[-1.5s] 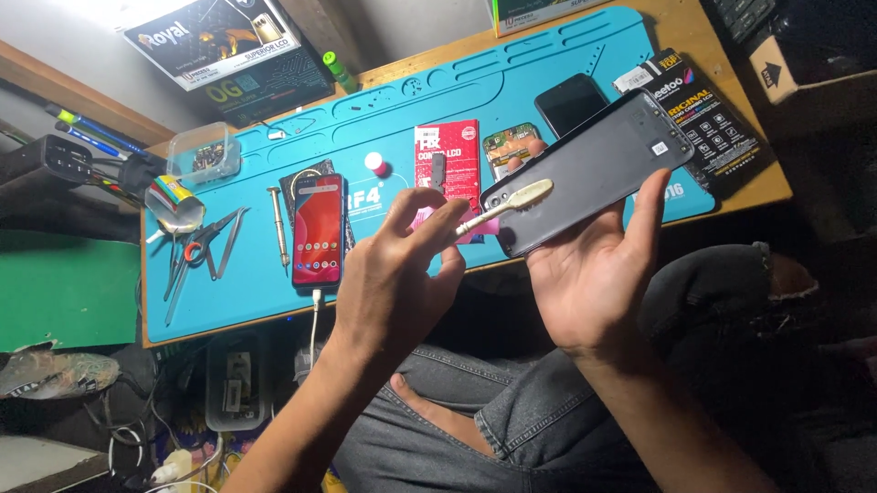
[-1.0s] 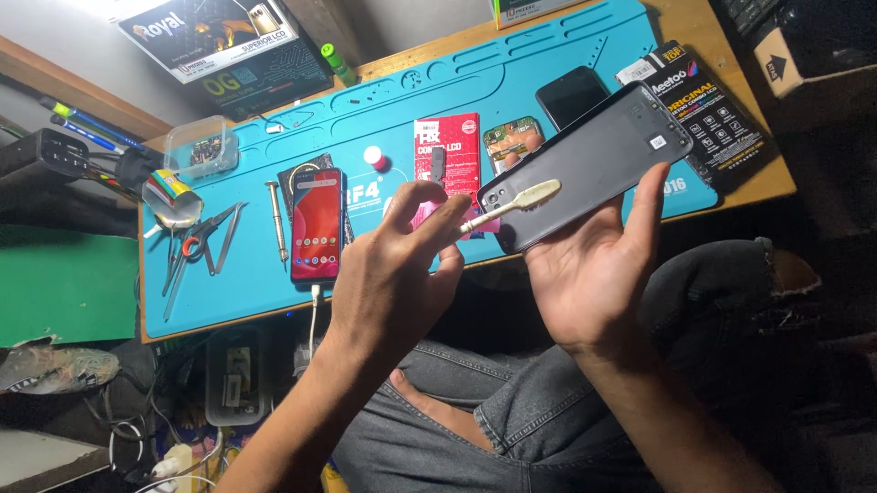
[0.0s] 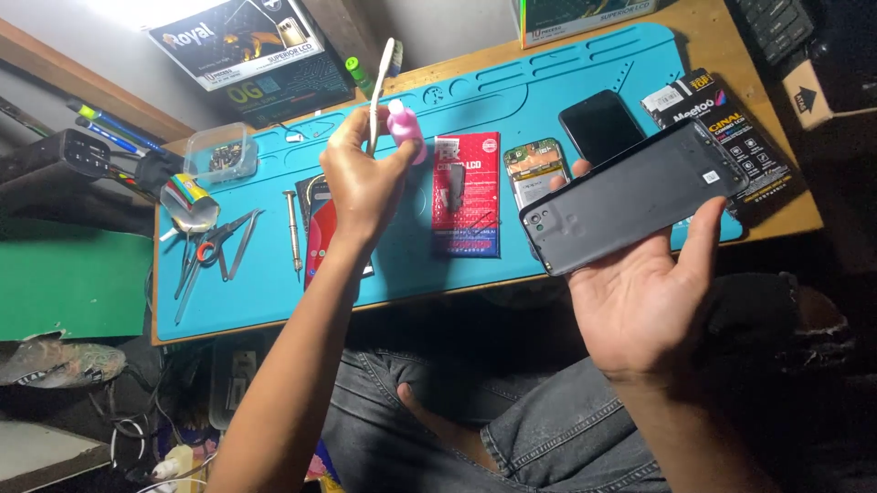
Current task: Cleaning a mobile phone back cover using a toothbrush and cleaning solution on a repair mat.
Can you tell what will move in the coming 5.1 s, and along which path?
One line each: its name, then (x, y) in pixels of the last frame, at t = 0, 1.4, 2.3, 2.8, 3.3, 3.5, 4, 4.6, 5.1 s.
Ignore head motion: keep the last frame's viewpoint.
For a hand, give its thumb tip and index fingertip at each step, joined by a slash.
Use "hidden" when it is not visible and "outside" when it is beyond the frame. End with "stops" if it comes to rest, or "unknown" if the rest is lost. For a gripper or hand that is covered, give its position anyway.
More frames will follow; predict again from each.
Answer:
dark grey phone back cover: (633, 196) (591, 208) (603, 207) (585, 237) (557, 225) (549, 232) (544, 238) stops
white and green toothbrush: (374, 116) (449, 285) (451, 271) (384, 114) (458, 199) (467, 210) (476, 221) (484, 225) (484, 226)
pink bottle: (406, 131) (397, 144) (397, 144) (402, 132) (457, 229) (464, 237) (464, 238) (419, 217) (416, 217)
left hand: (413, 135)/(399, 119) (446, 309)/(471, 272) (452, 295)/(470, 260) (411, 141)/(397, 128) (457, 241)/(456, 202) (462, 247)/(462, 211) (446, 248)/(472, 212) stops
right hand: (727, 199)/(632, 145) (670, 192)/(565, 164) (681, 186)/(577, 159) (627, 204)/(550, 203) (587, 188)/(528, 210) (578, 195)/(523, 205) (572, 201)/(511, 208) (566, 206)/(506, 214) (568, 199)/(504, 220)

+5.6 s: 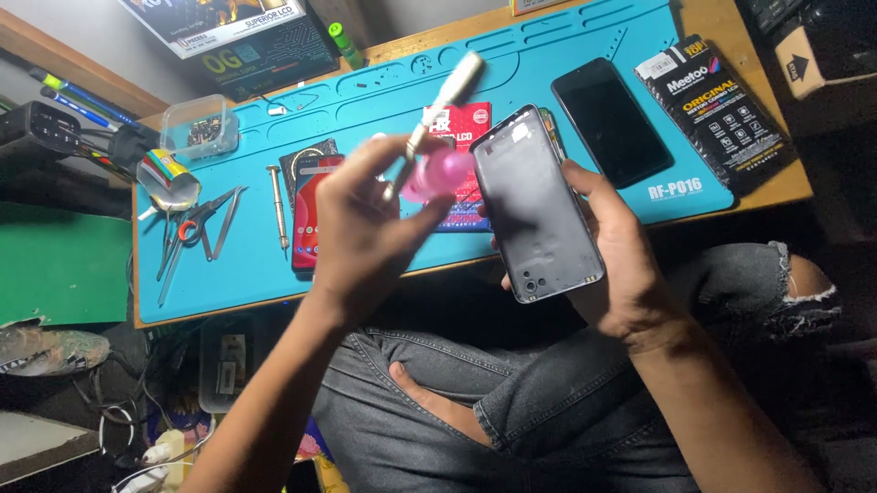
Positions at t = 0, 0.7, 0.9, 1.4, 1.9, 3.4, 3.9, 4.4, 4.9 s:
dark grey phone back cover: (537, 205) (553, 199) (552, 203) (538, 231) (540, 231) (564, 208) (519, 281) (517, 229) (517, 253)
white and green toothbrush: (422, 131) (348, 87) (364, 136) (413, 234) (449, 292) (462, 305) (420, 237) (450, 317) (416, 301)
pink bottle: (438, 174) (396, 110) stops
left hand: (450, 195)/(444, 146) (404, 116)/(369, 88) (353, 163)/(371, 196) (401, 260)/(434, 229) (436, 314)/(468, 296) (439, 336)/(462, 299) (403, 267)/(427, 230) (438, 338)/(464, 317) (411, 317)/(434, 297)
right hand: (564, 161)/(499, 199) (584, 159)/(512, 169) (580, 162)/(511, 184) (558, 189)/(493, 215) (566, 193)/(501, 222) (611, 182)/(526, 182) (522, 227)/(456, 258) (549, 205)/(481, 214) (515, 212)/(479, 240)

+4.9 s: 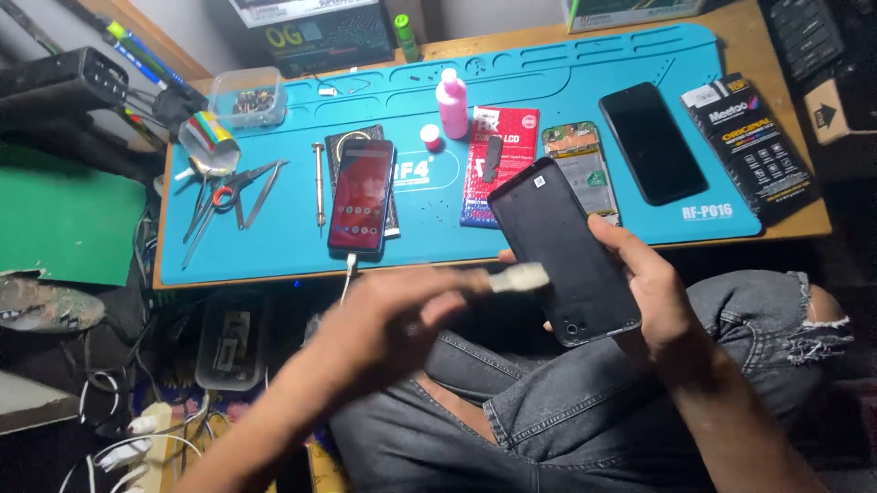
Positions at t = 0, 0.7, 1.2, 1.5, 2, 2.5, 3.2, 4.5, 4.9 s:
dark grey phone back cover: (565, 252) (594, 216) (672, 210) (615, 208) (530, 237) (477, 231) (518, 269) (514, 195) (511, 184)
white and green toothbrush: (473, 283) (492, 265) (489, 277) (363, 261) (245, 199) (235, 209) stops
left hand: (462, 300)/(486, 283) (473, 294)/(489, 265) (473, 306)/(492, 271) (360, 284)/(371, 264) (244, 213)/(244, 189) (446, 270)/(432, 256) (503, 344)/(507, 274) (477, 243)/(477, 227) (490, 243)/(481, 223)
right hand: (570, 212)/(526, 236) (638, 212)/(563, 189) (719, 232)/(636, 183) (665, 198)/(613, 155) (537, 263)/(547, 219) (532, 221)/(541, 183) (570, 245)/(519, 233) (538, 258)/(557, 205) (539, 245)/(555, 195)

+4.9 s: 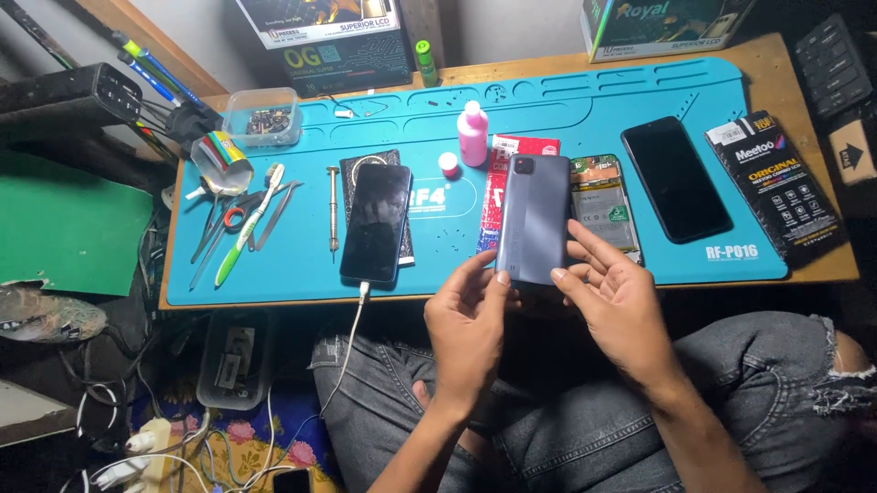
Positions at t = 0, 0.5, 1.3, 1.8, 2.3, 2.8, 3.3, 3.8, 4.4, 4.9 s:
dark grey phone back cover: (534, 219) (547, 204) stops
pink bottle: (473, 134) (473, 134) (475, 129) (455, 169) (361, 204) (245, 66) (237, 73) stops
small pink bottle cap: (449, 164) (449, 164) (456, 105) (401, 141) hidden hidden hidden (211, 48) stops
blue smartphone with red wallpaper: (375, 223) (375, 223) (375, 223) (375, 223) (375, 223) (375, 223) (375, 223) (379, 219) (403, 231) (410, 240)
white charging cable: (354, 336) (354, 336) (354, 336) (354, 336) (354, 336) (354, 336) (354, 336) (368, 330) (388, 322) (403, 330)
left hand: (508, 274)/(497, 252) (457, 228)/(447, 209) (471, 116)/(469, 92) (423, 150)/(405, 152) (328, 166)/(338, 172) (223, 65)/(215, 73) (245, 48)/(226, 40) (401, 269)/(351, 220) (361, 312)/(328, 285) (400, 325)/(408, 352)
right hand: (556, 276)/(573, 224) (564, 251)/(575, 214) (462, 143)/(469, 114) (444, 188)/(445, 151) (399, 218)/(370, 173) (454, 203)/(441, 174) (439, 210)/(427, 188) (411, 237)/(424, 204) (446, 207)/(370, 221) (447, 211)/(365, 226)

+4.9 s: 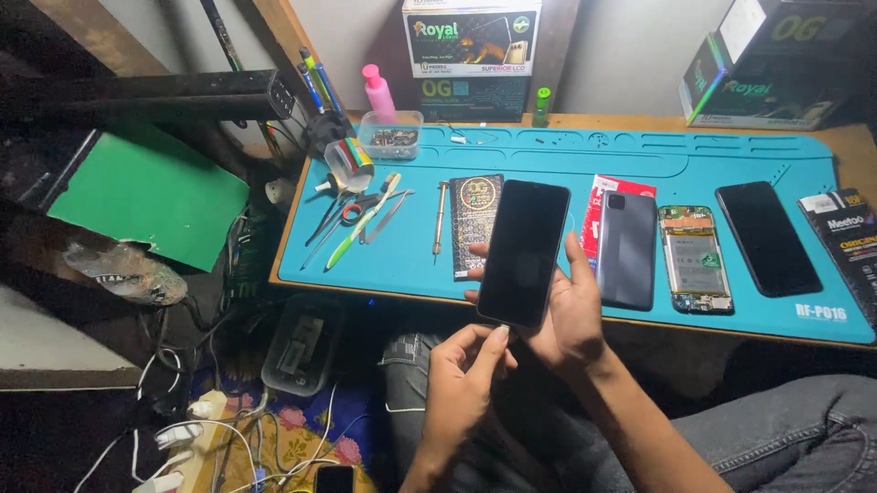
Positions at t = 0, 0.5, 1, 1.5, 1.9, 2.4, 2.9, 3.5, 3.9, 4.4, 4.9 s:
blue smartphone with red wallpaper: (523, 253) (522, 254) (529, 255) (534, 259) (533, 253) (620, 212) (591, 265) (595, 272) (591, 270) (556, 270) (559, 262)
white charging cable: (499, 336) (498, 333) (505, 333) (511, 334) (408, 412) (409, 439) (491, 390) (486, 394) (399, 459) (457, 416) (457, 416)
left hand: (505, 329)/(510, 355) (504, 328)/(509, 351) (507, 329)/(513, 353) (511, 333)/(520, 353) (514, 322)/(522, 354) (509, 362)/(515, 379) (507, 387)/(497, 388) (501, 390)/(494, 385) (482, 372)/(477, 358) (412, 241)/(415, 235) (400, 215)/(402, 216)
right hand: (569, 231)/(486, 235) (556, 244)/(489, 233) (569, 234)/(496, 232) (575, 237)/(512, 229) (574, 231)/(503, 231) (676, 194)/(583, 188) (650, 248)/(583, 241) (660, 257)/(586, 247) (647, 256)/(573, 247) (591, 255)/(557, 242) (559, 268)/(558, 226)

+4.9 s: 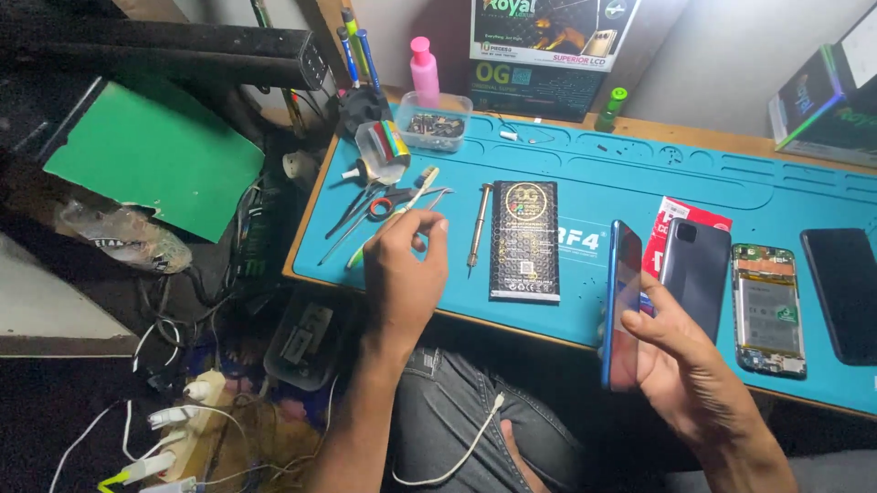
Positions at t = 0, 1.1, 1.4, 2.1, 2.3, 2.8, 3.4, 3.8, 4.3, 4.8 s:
blue smartphone with red wallpaper: (621, 305) (659, 313) (648, 320) (638, 317) (641, 312) (623, 299) (609, 281) (583, 280) stops
white-handled SIM ejector pin: (508, 136) (590, 201) (645, 273) (614, 298) (619, 286) (587, 270) (462, 232) (436, 274) stops
left hand: (440, 225)/(442, 226) (585, 202)/(590, 200) (630, 262)/(625, 268) (611, 270)/(609, 278) (617, 279)/(611, 266) (585, 263)/(585, 258) (462, 234)/(463, 224) (532, 246)/(538, 249) (534, 247)/(537, 255) (540, 242)/(539, 240)
right hand: (627, 319)/(622, 260) (647, 323)/(664, 244) (626, 334)/(655, 244) (606, 343)/(670, 245) (605, 334)/(680, 241) (584, 326)/(658, 231) (570, 305)/(642, 219) (545, 306)/(610, 212) stops

